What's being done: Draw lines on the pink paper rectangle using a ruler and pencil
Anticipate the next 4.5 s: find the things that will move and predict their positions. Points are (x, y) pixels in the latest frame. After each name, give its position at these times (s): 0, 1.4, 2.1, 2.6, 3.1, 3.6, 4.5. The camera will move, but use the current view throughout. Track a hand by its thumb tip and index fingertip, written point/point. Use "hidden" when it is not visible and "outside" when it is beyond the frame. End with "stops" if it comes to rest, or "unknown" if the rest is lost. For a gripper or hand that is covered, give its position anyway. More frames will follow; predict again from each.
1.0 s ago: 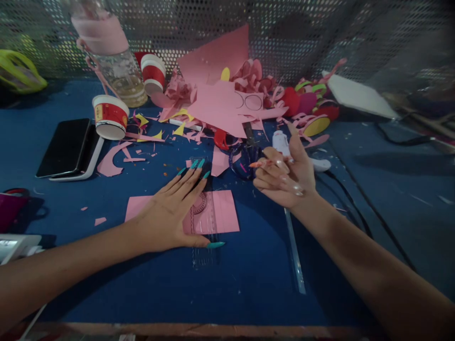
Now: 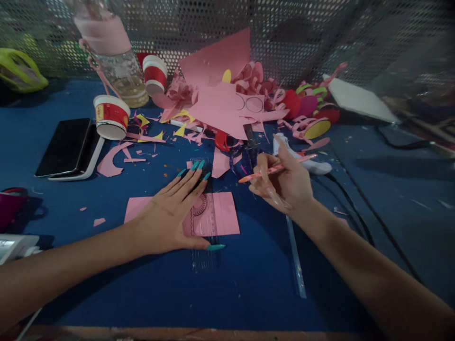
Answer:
pink pencil: (277, 169) (276, 172) (277, 188) (279, 200) (280, 212) (283, 231) (299, 223)
right hand: (281, 134)/(268, 175) (261, 153)/(249, 177) (238, 171)/(235, 191) (235, 180)/(236, 200) (230, 189)/(238, 210) (228, 203)/(237, 221) (238, 217)/(242, 245)

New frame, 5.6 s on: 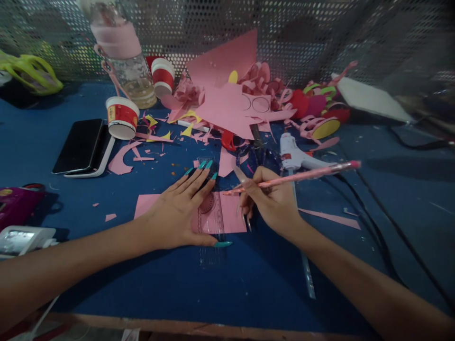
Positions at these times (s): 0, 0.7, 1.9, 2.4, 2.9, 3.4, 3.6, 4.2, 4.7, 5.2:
pink pencil: (291, 178) (290, 203) (292, 200) (295, 184) (266, 203) (261, 201) (262, 200) (260, 200) (261, 199) (310, 209)
right hand: (241, 177)/(251, 189) (233, 188)/(249, 202) (229, 208)/(256, 225) (252, 170)/(243, 184) (223, 191)/(238, 183) (225, 187)/(240, 183) (228, 186)/(241, 183) (236, 188)/(238, 185) (234, 188)/(238, 184) (291, 167)/(254, 177)

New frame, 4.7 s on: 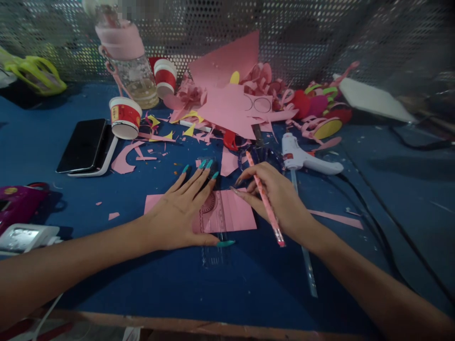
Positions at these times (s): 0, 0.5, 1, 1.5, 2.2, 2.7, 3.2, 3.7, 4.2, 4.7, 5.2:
pink pencil: (264, 199) (314, 208) (325, 206) (320, 164) (291, 179) (291, 191) (290, 221) (309, 221) (310, 216) (306, 215) (304, 216)
right hand: (237, 187)/(241, 183) (295, 166)/(257, 176) (293, 157)/(266, 166) (265, 163)/(263, 180) (238, 178)/(244, 191) (235, 185)/(241, 200) (234, 198)/(234, 207) (237, 204)/(248, 222) (237, 218)/(260, 240) (239, 194)/(241, 209) (237, 200)/(240, 215)

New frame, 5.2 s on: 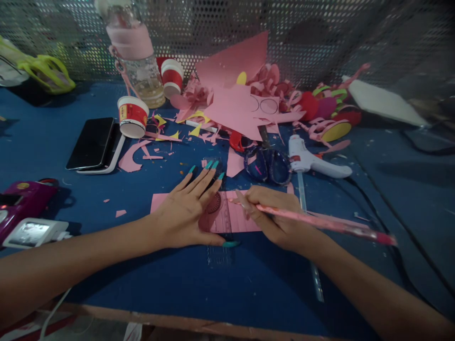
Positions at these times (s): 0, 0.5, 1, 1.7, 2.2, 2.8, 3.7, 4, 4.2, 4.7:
pink pencil: (313, 220) (308, 205) (276, 197) (271, 192) (270, 192) (269, 187) stops
clear plastic ruler: (219, 213) (219, 213) (218, 213) (216, 212) (212, 204) (219, 210) stops
pink paper rectangle: (205, 212) (205, 212) (205, 212) (211, 210) (213, 204) stops
right hand: (244, 202)/(246, 216) (243, 218)/(261, 240) (258, 171)/(258, 183) (253, 183)/(261, 181) (256, 182)/(261, 180) (259, 183)/(259, 175) (264, 185)/(260, 178) stops

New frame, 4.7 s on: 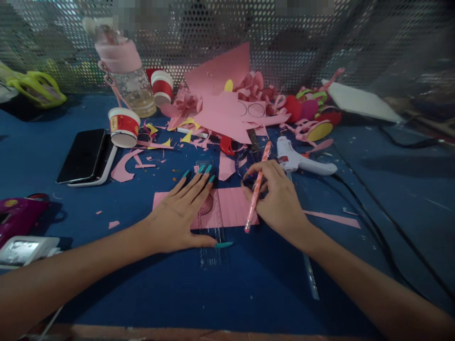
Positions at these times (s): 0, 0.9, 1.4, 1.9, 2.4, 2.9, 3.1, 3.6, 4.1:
pink pencil: (258, 187) (328, 181) (293, 185) (279, 200) (282, 216) (297, 221) (302, 219) (303, 216) (270, 198)
right hand: (253, 186)/(248, 179) (275, 155)/(264, 170) (243, 178)/(251, 193) (231, 189)/(240, 201) (232, 198)/(243, 214) (235, 205)/(253, 226) (237, 210)/(259, 230) (241, 218)/(268, 236) (245, 176)/(247, 183)

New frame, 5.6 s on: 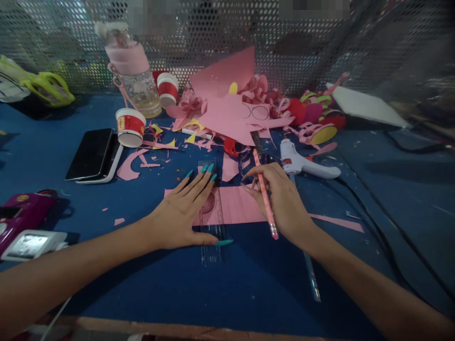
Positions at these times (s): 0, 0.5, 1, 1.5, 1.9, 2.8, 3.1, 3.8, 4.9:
pink pencil: (264, 192) (263, 193) (264, 192) (265, 191) (282, 185) (299, 197) stops
right hand: (253, 184)/(247, 180) (252, 184)/(245, 180) (252, 186)/(245, 179) (251, 186)/(246, 177) (257, 173)/(254, 166) (263, 165)/(256, 170) (264, 164)/(256, 171) (265, 165)/(254, 175) (259, 170)/(248, 172)

